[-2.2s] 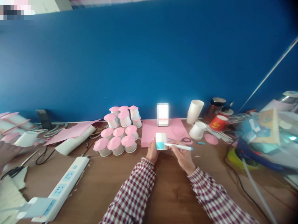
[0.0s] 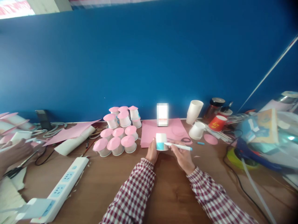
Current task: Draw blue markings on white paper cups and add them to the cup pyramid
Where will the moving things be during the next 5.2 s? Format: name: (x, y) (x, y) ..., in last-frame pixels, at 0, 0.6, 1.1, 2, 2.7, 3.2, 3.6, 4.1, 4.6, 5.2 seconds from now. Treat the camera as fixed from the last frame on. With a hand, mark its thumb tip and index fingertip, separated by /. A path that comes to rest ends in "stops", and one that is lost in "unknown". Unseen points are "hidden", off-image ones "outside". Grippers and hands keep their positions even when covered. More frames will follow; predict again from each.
white and blue marker: (178, 146) (178, 146) (178, 146) (180, 144) (174, 148) (172, 150) stops
right hand: (172, 144)/(170, 143) (171, 145)/(170, 143) (172, 145)/(170, 144) (176, 142)/(174, 147) (171, 145)/(175, 153) (168, 148)/(173, 155) (168, 147)/(172, 154) (168, 148)/(173, 155) (167, 150)/(170, 156) (168, 149)/(164, 151)

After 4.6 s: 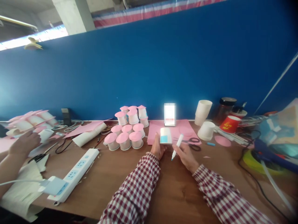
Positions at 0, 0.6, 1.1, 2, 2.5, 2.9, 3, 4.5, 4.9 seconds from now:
white paper cup with blue marking: (166, 136) (166, 137) (166, 137) (166, 138) (167, 137) (167, 137) (167, 138) (170, 140) (170, 140)
white and blue marker: (177, 147) (179, 147) (179, 147) (179, 147) (178, 147) (178, 147) (178, 148) (190, 144) (189, 144)
left hand: (158, 132)/(168, 135) (159, 131)/(168, 136) (162, 133)/(170, 136) (160, 132)/(170, 136) (160, 132)/(169, 135) (160, 132)/(169, 136) (160, 132)/(169, 136) (164, 134)/(172, 137) (164, 134)/(173, 137)
right hand: (173, 145)/(177, 152) (174, 144)/(171, 147) (175, 144)/(172, 148) (174, 144)/(172, 149) (173, 144)/(171, 150) (174, 144)/(172, 150) (174, 144)/(172, 150) (181, 141)/(180, 139) (181, 141)/(180, 139)

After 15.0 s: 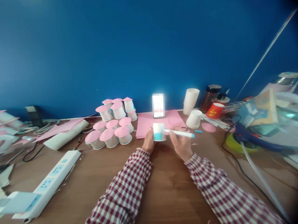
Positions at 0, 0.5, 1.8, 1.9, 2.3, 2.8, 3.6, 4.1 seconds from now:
left hand: (152, 126)/(161, 128) (149, 126)/(159, 126) (159, 130)/(161, 126) (159, 130)/(162, 127) (161, 131)/(163, 128) stops
right hand: (171, 131)/(170, 130) (171, 133)/(168, 127) (175, 130)/(172, 124) (174, 130)/(171, 126) (170, 132)/(169, 129) stops

